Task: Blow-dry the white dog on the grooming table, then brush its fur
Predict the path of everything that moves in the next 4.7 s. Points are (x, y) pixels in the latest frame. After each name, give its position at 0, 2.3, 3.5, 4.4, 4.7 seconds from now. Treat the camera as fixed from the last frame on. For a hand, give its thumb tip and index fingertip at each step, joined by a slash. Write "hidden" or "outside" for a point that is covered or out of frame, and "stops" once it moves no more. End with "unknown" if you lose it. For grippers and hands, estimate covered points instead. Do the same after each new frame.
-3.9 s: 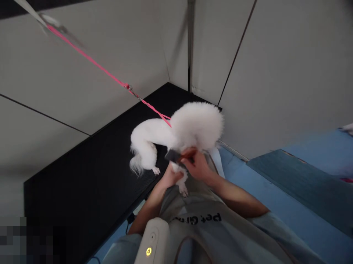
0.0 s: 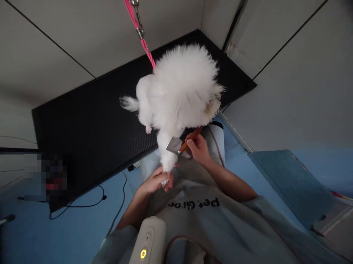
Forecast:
slicker brush with wooden handle: (181, 147) (207, 145) hidden (174, 151) (173, 153)
fluffy white dog: (168, 103) (174, 111) (181, 111) (177, 112) (177, 111)
left hand: (171, 175)/(174, 178) (151, 183)/(156, 193) (177, 181)/(177, 183) (178, 180)/(174, 183) (179, 180)/(174, 184)

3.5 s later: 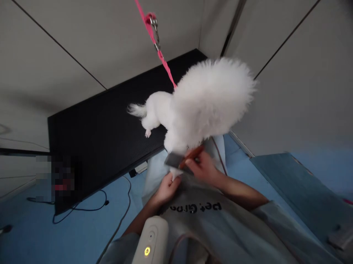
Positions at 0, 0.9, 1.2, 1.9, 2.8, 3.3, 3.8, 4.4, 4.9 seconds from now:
slicker brush with wooden handle: hidden (178, 145) (177, 148) (192, 155) (202, 171) (212, 176) (203, 146) (171, 156) (181, 125)
fluffy white dog: (182, 114) (179, 115) (179, 115) (181, 113) (185, 112) (193, 114) (210, 112) (202, 106) (206, 91)
left hand: (180, 178)/(180, 180) (180, 179)/(177, 182) (182, 179)/(177, 183) (182, 181)/(182, 182) (178, 176)/(178, 188) (199, 161)/(201, 156) (221, 139)/(205, 133) (189, 133)/(190, 119) (191, 122)/(196, 112)

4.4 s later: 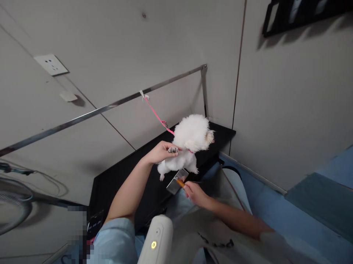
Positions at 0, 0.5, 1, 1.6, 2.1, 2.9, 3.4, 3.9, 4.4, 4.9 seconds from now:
slicker brush with wooden handle: (180, 183) (182, 158) (183, 175) (185, 177) (189, 163) (182, 162) (181, 154) (180, 160) (180, 162) (181, 165)
fluffy white dog: (185, 145) (184, 140) (184, 142) (183, 142) (183, 140) (184, 131) (181, 129) (178, 133) (179, 133) (181, 133)
left hand: (181, 156)/(182, 152) (180, 152)/(184, 148) (186, 154)/(190, 152) (191, 149)/(192, 150) (193, 152)/(190, 155) (178, 125)/(179, 132) (172, 124)/(174, 133) (166, 126)/(169, 135) (167, 123)/(172, 132) (173, 121)/(176, 131)
right hand: (182, 181)/(184, 188) (179, 173)/(181, 174) (181, 178)/(185, 181) (182, 174)/(184, 180) (184, 176)/(186, 179) (181, 163)/(183, 166) (185, 162)/(187, 165) (186, 164)/(189, 168) unknown

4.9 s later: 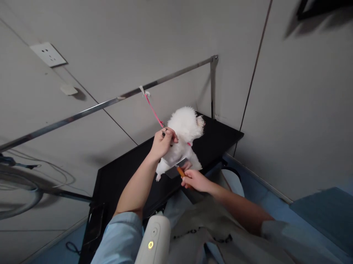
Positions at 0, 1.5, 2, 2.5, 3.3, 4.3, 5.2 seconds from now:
slicker brush with wooden handle: (179, 170) (172, 168) (173, 157) (174, 175) (164, 159) (176, 158) (179, 161)
fluffy white dog: (180, 142) (178, 141) (175, 138) (176, 144) (170, 139) (175, 139) (182, 140)
left hand: (170, 128)/(174, 137) (156, 143)/(168, 145) (157, 141)/(169, 144) (152, 139)/(163, 147) (132, 147)/(144, 155) (163, 126)/(167, 138) (191, 101)/(189, 117)
right hand: (179, 174)/(182, 177) (172, 172)/(176, 173) (172, 172)/(176, 173) (174, 175)/(179, 178) (178, 164)/(183, 170) (177, 170)/(178, 174) (171, 167)/(172, 171)

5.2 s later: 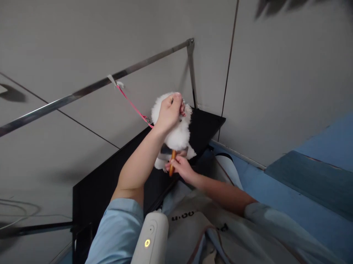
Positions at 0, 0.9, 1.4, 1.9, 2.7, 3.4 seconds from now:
slicker brush with wooden handle: (173, 156) (171, 152) (173, 157) (204, 173) (174, 169) (201, 165)
fluffy white dog: (176, 132) (168, 124) (163, 124) (175, 143) (173, 147) (174, 148)
left hand: (181, 85)/(180, 105) (157, 66)/(165, 89) (184, 86)/(181, 105) (218, 191)/(209, 188) (213, 201)/(206, 200) (212, 208)/(203, 202)
right hand: (167, 164)/(168, 168) (168, 157)/(170, 160) (169, 162)/(173, 166) (201, 178)/(201, 178) (175, 166)/(175, 165) (203, 160)/(205, 158)

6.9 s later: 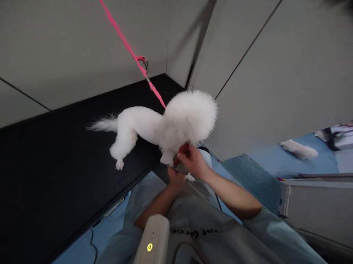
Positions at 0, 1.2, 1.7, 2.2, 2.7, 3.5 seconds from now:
slicker brush with wooden handle: (178, 161) (172, 142) (175, 160) (182, 166) (187, 160) (168, 188)
fluffy white dog: (165, 128) (165, 126) (164, 129) (162, 132) (163, 136) (165, 138)
left hand: (185, 162)/(175, 154) (182, 168)/(185, 162) unknown
right hand: (182, 151)/(184, 151) (169, 143)/(171, 142) (176, 156)/(178, 156) (185, 160)/(186, 160) (186, 158)/(187, 156) (180, 165)/(178, 163)

